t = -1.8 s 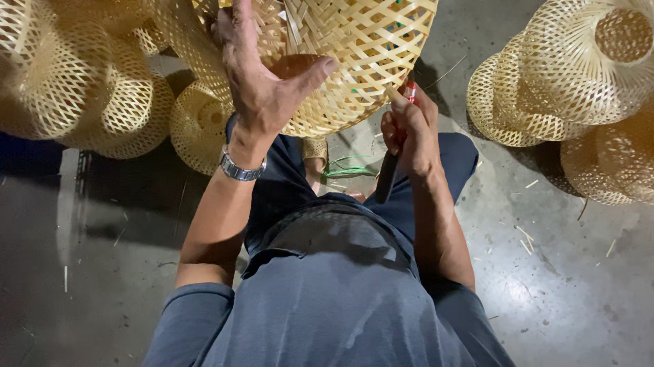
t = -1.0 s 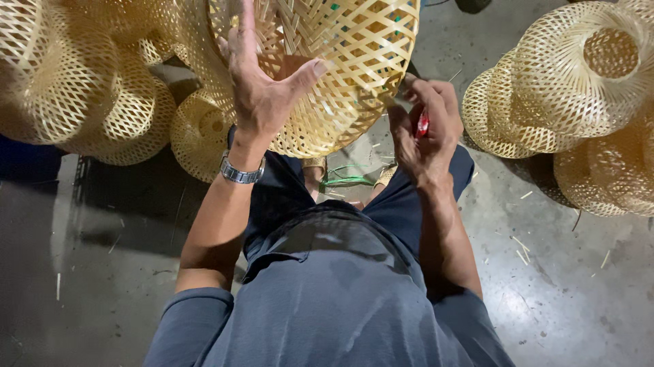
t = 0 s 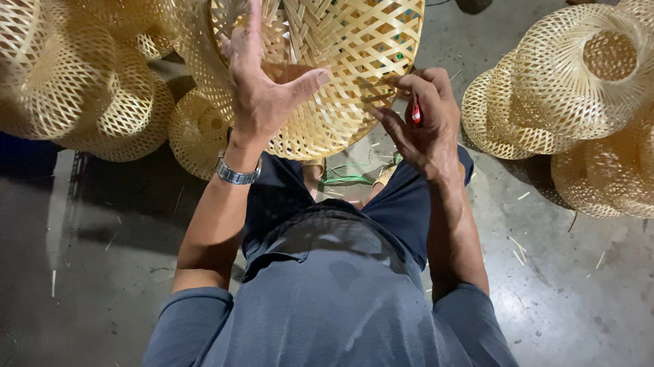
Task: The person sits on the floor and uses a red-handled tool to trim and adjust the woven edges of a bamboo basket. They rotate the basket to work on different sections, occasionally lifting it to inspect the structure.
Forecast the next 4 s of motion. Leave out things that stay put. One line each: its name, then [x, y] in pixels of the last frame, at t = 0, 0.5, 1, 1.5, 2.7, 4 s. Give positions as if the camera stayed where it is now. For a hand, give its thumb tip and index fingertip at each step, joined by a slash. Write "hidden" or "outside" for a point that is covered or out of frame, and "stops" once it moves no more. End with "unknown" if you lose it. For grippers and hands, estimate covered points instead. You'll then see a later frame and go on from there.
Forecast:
woven bamboo basket: [307, 61] [314, 57] [319, 63] [325, 66] [324, 66] [314, 49]
knife with red band: [417, 115] [425, 123] [396, 134] [398, 140] [401, 141] [388, 166]
left hand: [323, 83]/[253, 3] [308, 84]/[250, 7] [277, 49]/[250, 15] [267, 47]/[260, 21] [260, 49]/[273, 22] [271, 13]/outside
right hand: [374, 111]/[399, 80] [402, 105]/[408, 94] [359, 123]/[387, 93] [358, 127]/[388, 97] [373, 128]/[385, 100] [377, 137]/[368, 139]

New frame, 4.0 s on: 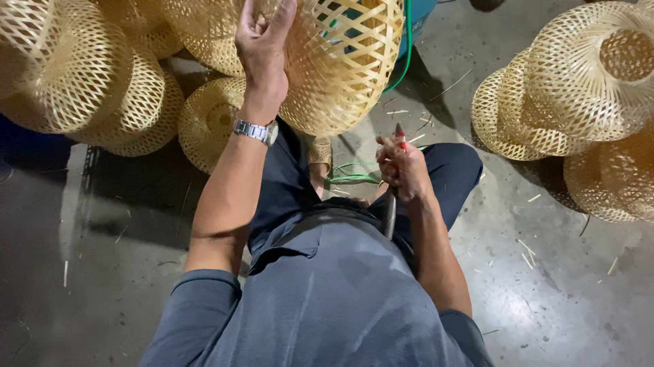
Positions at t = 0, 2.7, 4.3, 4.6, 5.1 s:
woven bamboo basket: [327, 49] [332, 49] [347, 33] [342, 38] [315, 29]
knife with red band: [398, 168] [400, 145] [427, 113] [411, 127] [423, 97]
left hand: [286, 12]/outside [327, 15]/[317, 18] [366, 35]/outside [356, 16]/outside [350, 35]/outside
right hand: [387, 139]/[378, 140] [374, 128]/[391, 99] [427, 79]/[428, 45] [408, 96]/[416, 62] [415, 94]/[429, 66]

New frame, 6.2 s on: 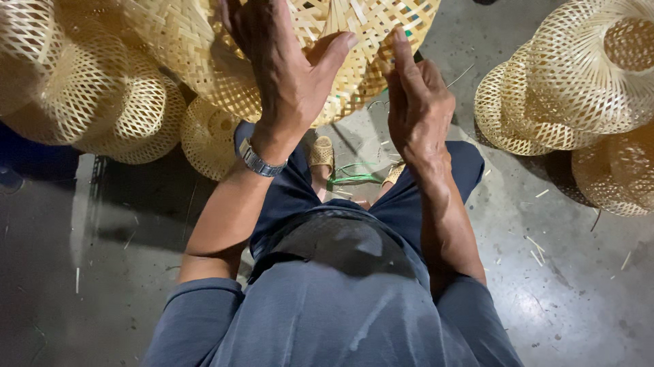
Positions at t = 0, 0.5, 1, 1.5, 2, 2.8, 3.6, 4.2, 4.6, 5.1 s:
woven bamboo basket: [301, 36] [306, 40] [307, 41] [312, 41] [318, 34] [322, 48] [318, 34] [322, 46] [306, 33] [304, 25]
knife with red band: [401, 92] [435, 139] [459, 171] [413, 103] [425, 96] [450, 156] [424, 96] [426, 99] [428, 102] [431, 96]
left hand: [349, 40]/outside [350, 44]/outside [325, 50]/outside [312, 54]/outside [313, 57]/outside [304, 60]/outside [319, 69]/[224, 2] [312, 68]/[229, 4] [309, 69]/[217, 9] [320, 80]/[221, 20]
right hand: [390, 71]/[399, 35] [435, 72]/[446, 42] [469, 102]/[499, 87] [405, 100]/[446, 60] [403, 91]/[467, 37] [470, 73]/[486, 45] [405, 92]/[460, 41] [417, 86]/[433, 54] [406, 103]/[460, 46] [405, 91]/[463, 32]

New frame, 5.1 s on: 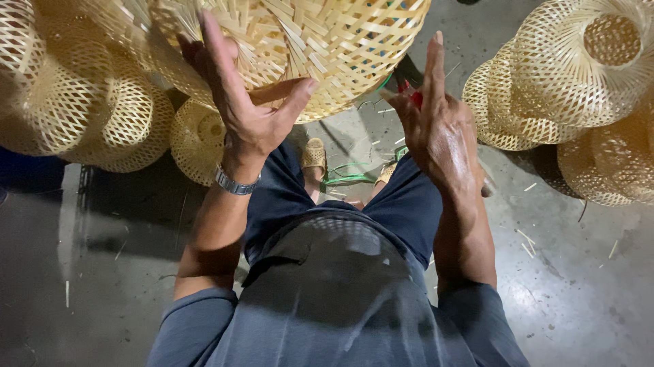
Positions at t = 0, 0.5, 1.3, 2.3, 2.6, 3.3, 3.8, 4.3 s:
woven bamboo basket: [291, 36] [289, 47] [302, 53] [317, 59] [316, 70] [318, 88] [345, 78] [336, 80]
knife with red band: [417, 100] [419, 127] [422, 161] [423, 121] [419, 120] [399, 136] [409, 143] [399, 141]
left hand: [309, 87]/[210, 33] [302, 82]/[200, 31] [284, 82]/[206, 32] [298, 54]/[247, 9] [306, 50]/[272, 22] [321, 71]/[294, 70] [305, 65]/[274, 4] [306, 48]/[271, 11]
right hand: [392, 96]/[445, 39] [385, 92]/[400, 52] [424, 85]/[421, 69] [394, 106]/[406, 86] [398, 108]/[404, 81] [387, 135]/[386, 109] [389, 135]/[392, 112] [375, 129]/[378, 104]

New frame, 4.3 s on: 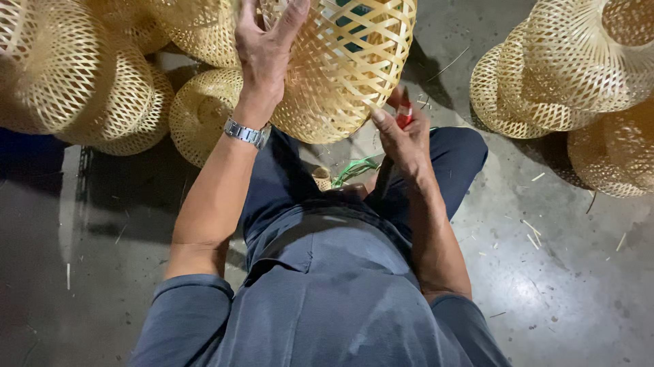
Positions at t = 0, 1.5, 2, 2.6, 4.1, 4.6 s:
woven bamboo basket: [335, 53] [315, 40] [307, 53] [314, 61] [338, 41] [348, 25]
knife with red band: [403, 122] [431, 103] [414, 104] [404, 124] [451, 119] [429, 116]
left hand: [302, 13]/outside [326, 33]/outside [337, 40]/outside [346, 47]/[298, 44] [344, 61]/outside [342, 72]/outside
right hand: [377, 109]/[381, 82] [403, 75]/[414, 56] [393, 99]/[393, 68] [396, 119]/[391, 87] [433, 96]/[437, 76] [438, 81]/[421, 77]

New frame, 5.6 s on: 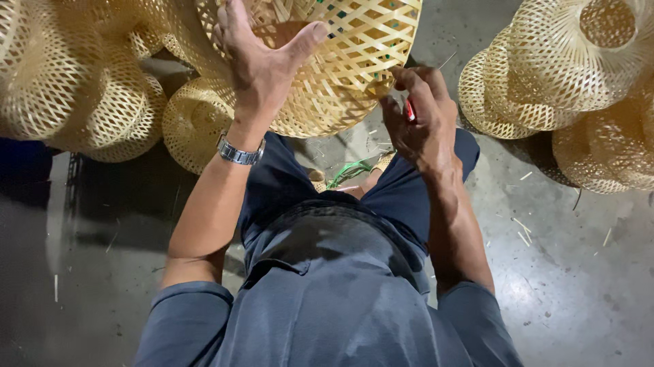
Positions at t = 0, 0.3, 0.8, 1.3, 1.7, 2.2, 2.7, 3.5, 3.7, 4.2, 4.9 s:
woven bamboo basket: [312, 46] [310, 49] [304, 51] [311, 55] [306, 59] [313, 58] [304, 56] [324, 41] [315, 42] [307, 48] [308, 52]
knife with red band: [410, 110] [400, 110] [435, 110] [406, 105] [396, 112] [418, 124] [403, 122] [407, 113] [415, 111] [423, 95] [415, 95]
left hand: [319, 41]/outside [323, 44]/outside [310, 33]/outside [322, 39]/outside [324, 43]/[284, 3] [306, 33]/outside [310, 29]/outside [286, 9]/outside [299, 11]/outside [302, 30]/outside [309, 24]/[280, 2]
right hand: [385, 98]/[397, 71] [371, 98]/[390, 82] [405, 91]/[417, 74] [378, 107]/[388, 72] [375, 108]/[385, 80] [390, 109]/[402, 91] [374, 109]/[384, 90] [374, 100]/[391, 69] [385, 96]/[398, 74] [398, 79]/[408, 52] [404, 77]/[405, 59]

